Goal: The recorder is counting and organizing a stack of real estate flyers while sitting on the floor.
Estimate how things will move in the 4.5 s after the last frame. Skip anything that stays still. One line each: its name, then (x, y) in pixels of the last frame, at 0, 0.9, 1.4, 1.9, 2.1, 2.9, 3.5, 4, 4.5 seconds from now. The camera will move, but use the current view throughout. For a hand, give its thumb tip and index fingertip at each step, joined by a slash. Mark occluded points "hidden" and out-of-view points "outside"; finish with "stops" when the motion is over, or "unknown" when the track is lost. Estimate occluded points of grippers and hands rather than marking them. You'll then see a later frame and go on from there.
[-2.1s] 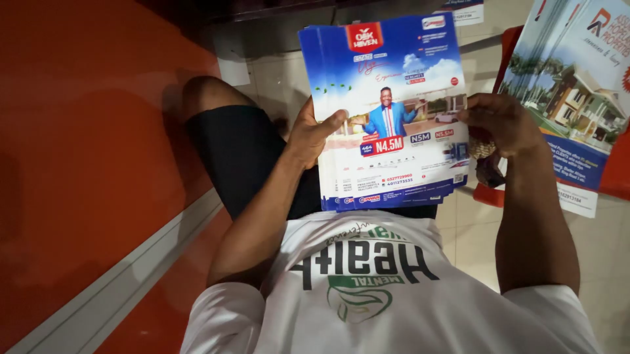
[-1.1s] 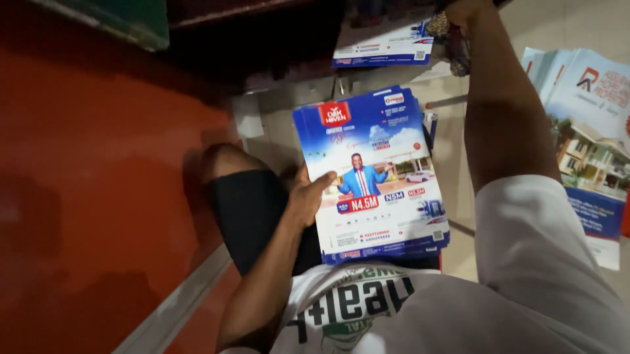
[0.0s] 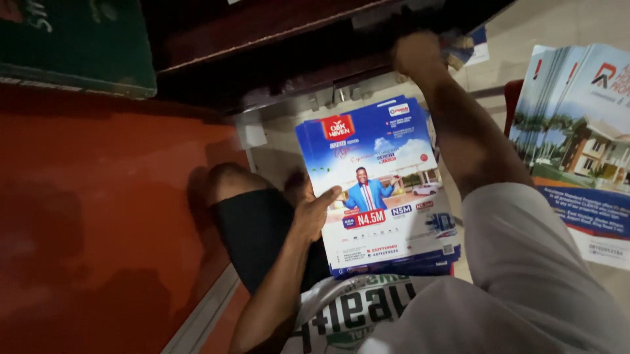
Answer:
stack of blue Oak Haven flyers: (376, 189) (380, 186) (380, 190) (375, 197) (371, 200) (365, 207) (369, 204) (366, 200) (363, 194)
brown patterned cloth: (455, 51) (451, 51) (433, 89) (400, 191) (378, 200) (369, 150) (346, 168) (357, 225) (382, 224)
single blue Oak Haven flyer: (375, 185) (379, 183) (381, 187) (374, 195) (372, 200) (363, 204) (370, 200) (367, 197) (362, 193)
left hand: (337, 191)/(334, 173) (340, 188)/(337, 169) (341, 190)/(338, 172) (341, 197)/(338, 178) (341, 200)/(338, 182) (338, 202)/(338, 183) (336, 203)/(336, 186) (334, 202)/(335, 183) (330, 199)/(330, 180)
right hand: (397, 68)/(401, 64) (395, 49)/(396, 44) (436, 43)/(433, 40) (440, 160)/(439, 147) (359, 256)/(368, 203) (353, 181)/(361, 158) (343, 204)/(343, 172) (358, 267)/(362, 229) (379, 268)/(385, 229)

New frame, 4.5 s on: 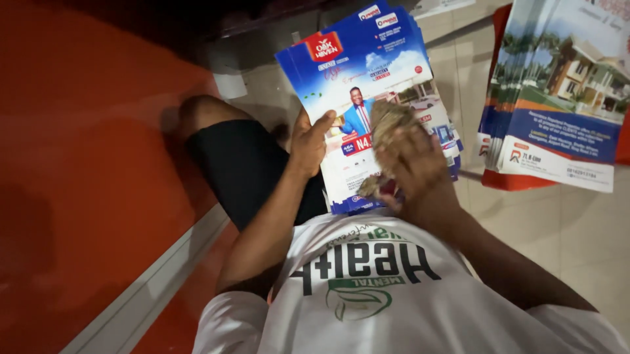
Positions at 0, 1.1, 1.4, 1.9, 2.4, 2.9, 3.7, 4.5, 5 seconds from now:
stack of blue Oak Haven flyers: (368, 110) (366, 112) (369, 111) (373, 113) (372, 114) (372, 118) (381, 123) (382, 119) (382, 114)
brown patterned cloth: (390, 138) (403, 51) (426, 121) (467, 135) (465, 137) (483, 165) (484, 78) (443, 25) (428, 5)
single blue Oak Haven flyer: (367, 108) (365, 111) (366, 110) (371, 112) (376, 112) (390, 112) (406, 24) outside outside
single blue Oak Haven flyer: hidden hidden hidden hidden hidden hidden (381, 120) (381, 110) (381, 105)
right hand: (385, 186)/(393, 142) (391, 91)/(395, 51) (422, 157)/(425, 136) (477, 122)/(472, 121) (438, 143)/(450, 136) (457, 138)/(464, 140) (466, 39)/(476, 56) unknown

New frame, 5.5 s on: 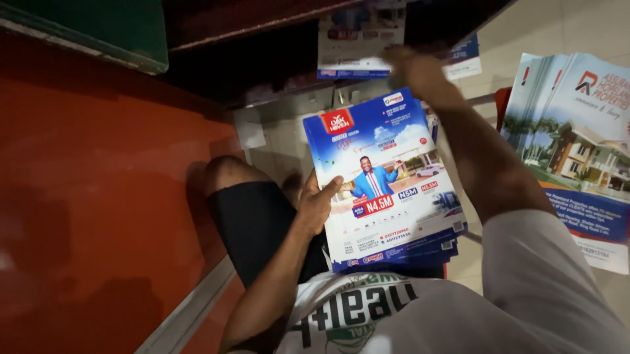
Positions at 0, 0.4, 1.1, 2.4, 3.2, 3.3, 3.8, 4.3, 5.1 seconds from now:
stack of blue Oak Haven flyers: (384, 181) (383, 178) (388, 175) (386, 177) (376, 189) (374, 188) (367, 193) (366, 192) (373, 182)
brown patterned cloth: (399, 77) (401, 65) (396, 67) (392, 65) (351, 213) (374, 178) (349, 114) (370, 113) (338, 202)
single blue Oak Haven flyer: (361, 28) (387, 21) hidden hidden hidden hidden hidden hidden hidden
single blue Oak Haven flyer: (382, 174) (381, 171) (386, 168) (384, 171) (383, 198) (382, 195) (374, 198) (372, 194) (374, 188)
left hand: (339, 178)/(339, 162) (338, 177)/(338, 161) (342, 174)/(340, 157) (344, 177)/(343, 164) (338, 189)/(338, 168) (340, 189)/(338, 169) (338, 192)/(340, 174) (337, 190)/(337, 172) (330, 184)/(332, 168)
right hand: (393, 80)/(389, 67) (398, 67)/(403, 59) (391, 70)/(395, 62) (390, 62)/(400, 56) (354, 260)/(349, 230) (354, 225)/(357, 198) (345, 151)/(336, 125) (361, 146)/(362, 120) (340, 264)/(327, 226)

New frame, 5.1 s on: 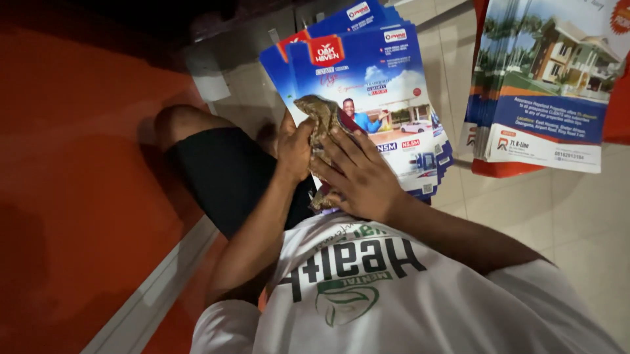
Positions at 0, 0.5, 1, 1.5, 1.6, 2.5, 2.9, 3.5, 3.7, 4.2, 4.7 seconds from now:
brown patterned cloth: (323, 136) (397, 123) (383, 12) (409, 13) (410, 65) (338, 138) (332, 128) (316, 36) (296, 43) (346, 103) (435, 115)
single blue Oak Haven flyer: (361, 118) (358, 116) (358, 108) (356, 106) (358, 106) (357, 109) (356, 110) (357, 116) (359, 115) (354, 112) (352, 112)
left hand: (313, 119)/(313, 100) (319, 119)/(311, 100) (323, 116)/(318, 99) (325, 116)/(319, 101) (325, 116)/(319, 99) (319, 114)/(315, 96) stops
right hand: (331, 202)/(313, 162) (380, 190)/(385, 149) (367, 53)/(375, 8) (376, 73)/(378, 46) (397, 80)/(403, 51) (349, 204)/(331, 178) (338, 181)/(319, 156) (310, 93)/(292, 62) (304, 82)/(289, 55) (351, 151)/(337, 128) (446, 117)/(445, 105)

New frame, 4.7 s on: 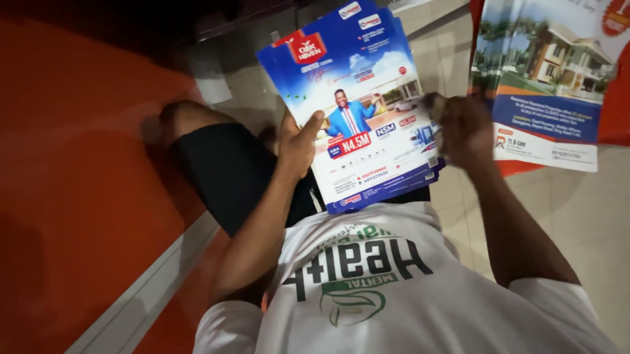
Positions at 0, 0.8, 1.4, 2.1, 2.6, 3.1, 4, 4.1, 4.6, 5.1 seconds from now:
stack of blue Oak Haven flyers: (350, 107) (356, 112) (353, 122) (355, 122) (361, 123) (360, 116) (367, 103) (368, 105) (368, 101) (366, 97)
brown patterned cloth: (436, 113) (453, 137) (483, 137) (471, 142) (488, 82) outside outside outside outside outside
single blue Oak Haven flyer: (353, 109) (364, 108) (392, 87) (377, 91) (409, 17) outside outside outside outside hidden
left hand: (321, 113)/(317, 102) (317, 116)/(316, 99) (317, 117)/(314, 98) (322, 122)/(317, 102) (320, 121)/(317, 101) (319, 117)/(317, 99) (324, 107)/(320, 91) stops
right hand: (447, 115)/(446, 103) (426, 126)/(440, 127) (465, 107)/(458, 107) (443, 120)/(447, 119) (474, 46)/(476, 50) outside outside outside outside outside

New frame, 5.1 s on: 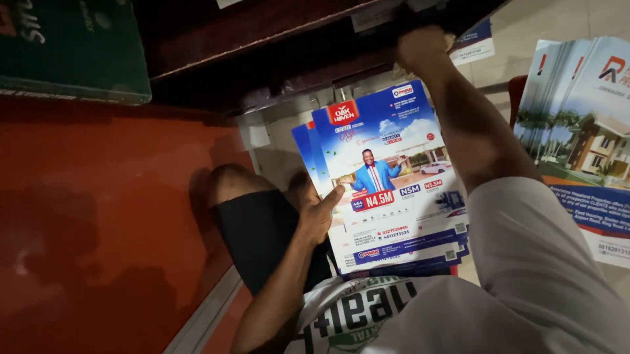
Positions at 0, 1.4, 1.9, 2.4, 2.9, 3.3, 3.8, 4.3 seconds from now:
stack of blue Oak Haven flyers: (381, 183) (389, 182) (385, 182) (383, 193) (379, 200) (377, 204) (375, 201) (374, 197)
brown patterned cloth: (404, 69) (396, 68) (400, 59) (413, 157) (355, 184) (323, 159) (361, 198) (346, 210)
right hand: (402, 58)/(405, 54) (388, 46)/(389, 23) (407, 46)/(415, 39) (440, 168)/(440, 149) (366, 212)/(353, 194) (334, 189)/(320, 167) (367, 241)/(360, 220) (356, 247)/(343, 230)

